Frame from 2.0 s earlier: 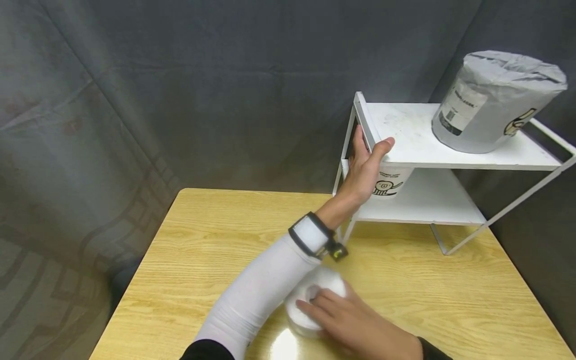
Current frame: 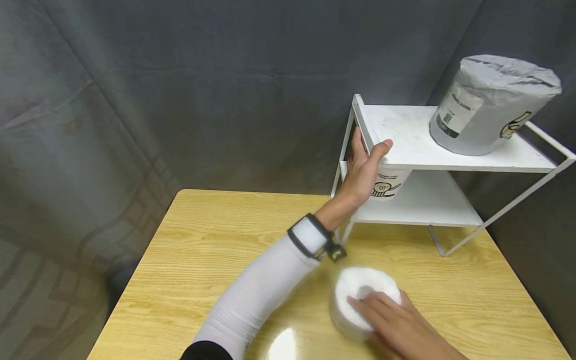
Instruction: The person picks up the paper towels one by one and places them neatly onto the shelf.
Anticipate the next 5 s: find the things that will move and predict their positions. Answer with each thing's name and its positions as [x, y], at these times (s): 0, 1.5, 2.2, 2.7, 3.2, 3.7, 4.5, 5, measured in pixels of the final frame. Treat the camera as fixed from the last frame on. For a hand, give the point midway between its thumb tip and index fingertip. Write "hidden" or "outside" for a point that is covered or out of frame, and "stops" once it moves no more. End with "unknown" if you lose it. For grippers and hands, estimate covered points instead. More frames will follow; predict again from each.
white wrapped paper roll: [364, 302] [408, 292] [432, 281] [444, 272] [459, 255] [471, 240] [477, 214] [472, 210]
right hand: [361, 322] [401, 308] [424, 297] [441, 288] [459, 268] [473, 250] [479, 217] [476, 208]

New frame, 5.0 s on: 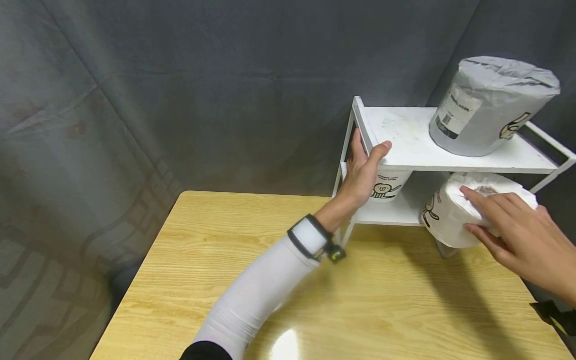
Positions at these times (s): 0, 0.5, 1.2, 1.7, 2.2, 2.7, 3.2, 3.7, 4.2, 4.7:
white wrapped paper roll: [472, 211] [465, 205] [457, 200] [453, 197] [447, 193] stops
right hand: [476, 209] [464, 197] [458, 188] [458, 186] [455, 179] stops

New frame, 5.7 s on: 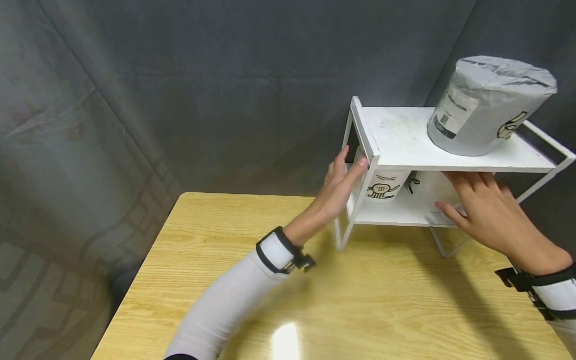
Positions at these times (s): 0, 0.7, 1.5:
left hand: [360, 151] [349, 174] [317, 209]
right hand: [448, 184] [444, 199] [430, 237]

